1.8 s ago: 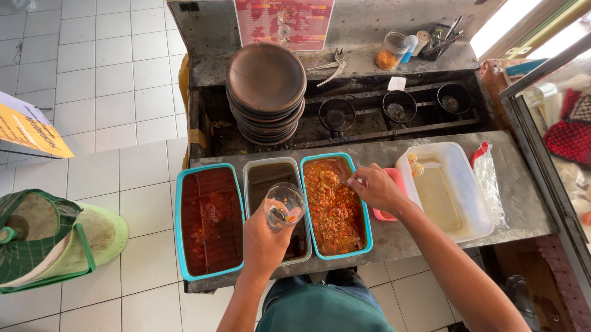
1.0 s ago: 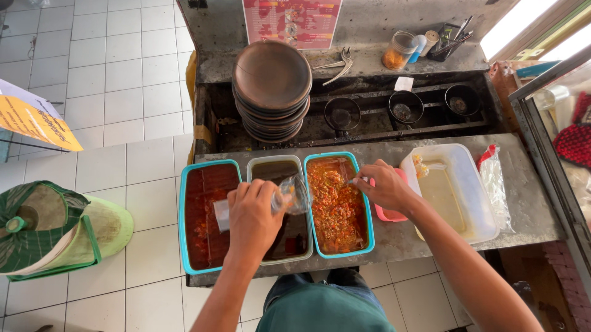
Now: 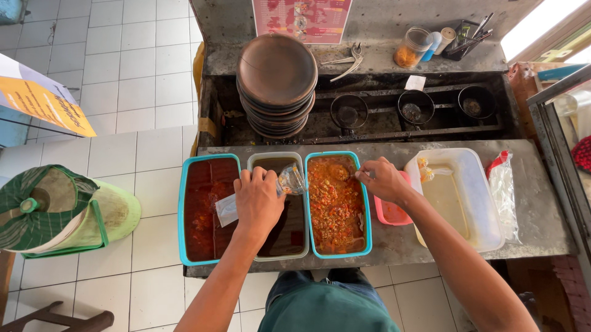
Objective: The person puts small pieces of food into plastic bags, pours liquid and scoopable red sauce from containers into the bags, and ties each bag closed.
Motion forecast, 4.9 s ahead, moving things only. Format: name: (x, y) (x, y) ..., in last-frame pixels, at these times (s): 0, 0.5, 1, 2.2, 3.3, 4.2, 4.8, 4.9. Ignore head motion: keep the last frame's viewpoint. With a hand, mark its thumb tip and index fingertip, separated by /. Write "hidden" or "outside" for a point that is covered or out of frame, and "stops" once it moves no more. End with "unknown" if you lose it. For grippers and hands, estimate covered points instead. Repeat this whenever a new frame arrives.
metal spoon: (353, 175) (354, 177) (347, 179) (357, 209) (362, 191) (341, 180) (344, 178) (348, 176)
clear plastic funnel: (290, 180) (308, 173) (330, 174) (344, 199) (312, 192) (282, 201) (286, 222) (286, 223)
small clear plastic bag: (231, 208) (242, 180) (271, 193) hidden hidden hidden hidden hidden
left hand: (284, 195)/(273, 184) (284, 175)/(284, 173) (319, 190)/(313, 173) (341, 203)/(334, 191) (325, 204)/(308, 188) (311, 205)/(298, 208) (322, 219)/(308, 227) (322, 221)/(308, 229)
right hand: (358, 176)/(360, 175) (362, 177)/(364, 175) (357, 187)/(357, 180) (390, 250)/(374, 234) (387, 214)/(393, 209) (342, 181)/(347, 181) (344, 179)/(347, 181) (346, 178)/(349, 179)

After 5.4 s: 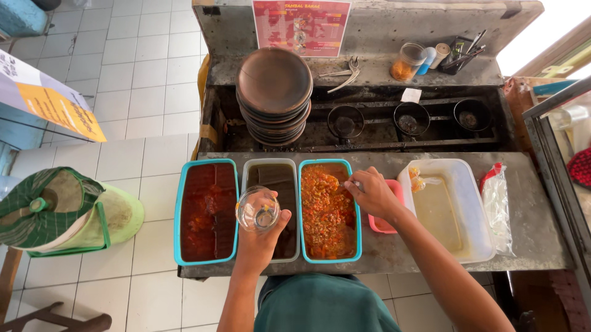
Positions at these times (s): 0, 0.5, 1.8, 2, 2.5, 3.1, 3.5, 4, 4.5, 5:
metal spoon: (344, 184) (344, 183) (347, 182) (349, 179) (341, 180) (324, 191) (328, 192) (360, 172) (351, 194) (349, 190)
clear plastic funnel: (259, 210) (256, 199) (287, 179) (295, 175) (311, 182) (316, 184) (319, 183) (276, 156) (272, 147) (252, 149)
small clear plastic bag: hidden hidden hidden hidden hidden hidden hidden (279, 195) (269, 166) (275, 184)
left hand: (289, 213)/(275, 213) (283, 206)/(272, 204) (275, 187)/(269, 173) (279, 180)/(276, 165) (292, 178)/(291, 179) (324, 187)/(310, 175) (329, 187)/(314, 175) (299, 170)/(295, 159) (293, 163)/(276, 144) (279, 161)/(278, 168)
right hand: (346, 186)/(349, 187) (348, 184)/(351, 185) (352, 180)/(355, 180) (355, 178)/(358, 178) (348, 181)/(352, 179) (347, 233)/(339, 217) (350, 236)/(340, 219) (377, 186)/(381, 182) (355, 200)/(358, 197) (355, 194)/(358, 194)

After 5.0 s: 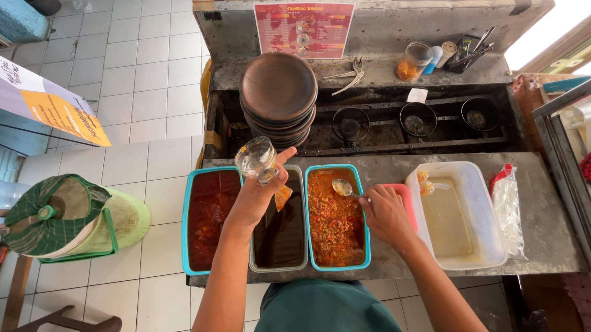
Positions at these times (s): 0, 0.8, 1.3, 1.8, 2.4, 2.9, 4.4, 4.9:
metal spoon: (356, 196) (356, 190) (361, 190) (359, 194) (340, 186) (356, 163) hidden (352, 184)
clear plastic funnel: (258, 160) (263, 165) (309, 183) (323, 190) (326, 175) (320, 170) (351, 192) (383, 203)
small clear plastic bag: (282, 195) (277, 199) hidden hidden hidden hidden (346, 205) (372, 217)
left hand: (286, 172)/(284, 177) (288, 174)/(279, 153) (297, 182)/(288, 177) (301, 189)/(300, 189) (337, 191)/(329, 171) (336, 187)/(319, 157) (369, 197)/(343, 172) (395, 224)/(391, 200)
right hand: (362, 200)/(365, 199) (359, 192)/(362, 193) (366, 190)/(370, 192) (366, 195)/(370, 197) (367, 214)/(354, 198) (375, 192)/(379, 182) (348, 227)/(393, 163) (387, 229)/(410, 143)

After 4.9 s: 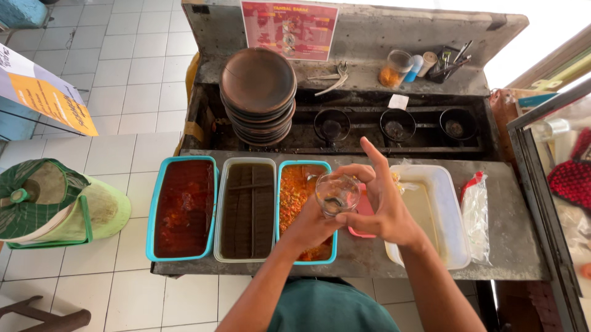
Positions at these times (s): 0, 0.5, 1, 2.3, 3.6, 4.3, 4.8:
clear plastic funnel: (337, 194) (354, 190) (346, 198) (361, 190) stops
small clear plastic bag: (331, 209) (346, 201) (338, 215) (313, 215) (329, 214) (298, 217) (296, 239)
left hand: (351, 216)/(350, 193) (364, 204)/(359, 188) (362, 224)/(361, 210) (333, 219)/(325, 224) (305, 207)/(305, 200) (286, 221)/(286, 219) (289, 249)/(292, 243)
right hand: (339, 218)/(365, 137) (346, 212)/(392, 149) (357, 220)/(366, 151) (354, 202)/(383, 167) (319, 216)/(312, 209) (290, 221)/(290, 211) (281, 243)/(292, 228)

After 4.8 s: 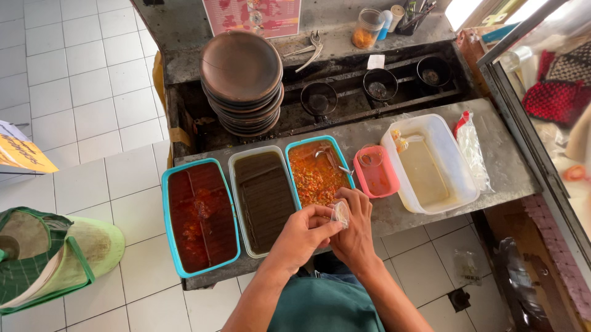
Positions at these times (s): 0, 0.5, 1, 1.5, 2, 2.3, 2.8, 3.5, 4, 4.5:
small clear plastic bag: (340, 214) (351, 211) (403, 213) (428, 215) (405, 208) (393, 207) (390, 182) (390, 189) (393, 199) (403, 188)
left hand: (339, 224)/(337, 218) (348, 203)/(343, 199) (422, 197)/(411, 195) (430, 212)/(426, 208) (412, 200)/(414, 195) (397, 201)/(398, 199) (380, 167)/(374, 163) (373, 187)/(369, 192) (401, 191)/(398, 183) (416, 189)/(412, 183)
right hand: (324, 222)/(332, 205) (355, 218)/(354, 206) (402, 217)/(392, 196) (428, 212)/(419, 200) (406, 205)/(399, 193) (393, 207)/(385, 197) (397, 188)/(393, 176) (403, 191)/(404, 178) (397, 201)/(393, 183) (402, 191)/(396, 180)

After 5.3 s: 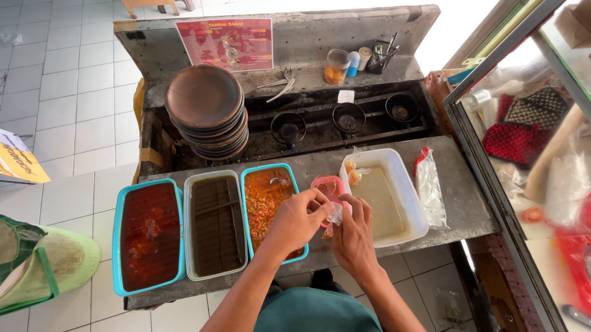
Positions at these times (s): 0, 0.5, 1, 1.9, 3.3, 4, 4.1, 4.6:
small clear plastic bag: (332, 217) (344, 212) (337, 213) (347, 200) (340, 196) (331, 221) (337, 211) (336, 221)
left hand: (332, 206)/(328, 207) (350, 212)/(346, 206) (332, 202)/(326, 205) (349, 196)/(344, 197) (327, 215)/(332, 213) (338, 216)/(339, 202) (332, 209)/(340, 196) (334, 225)/(338, 202)
right hand: (335, 221)/(336, 204) (344, 219)/(346, 205) (341, 221)/(342, 208) (353, 204)/(354, 209) (347, 196)/(338, 200) (330, 207)/(322, 195) (330, 204)/(323, 200) (331, 215)/(329, 182)

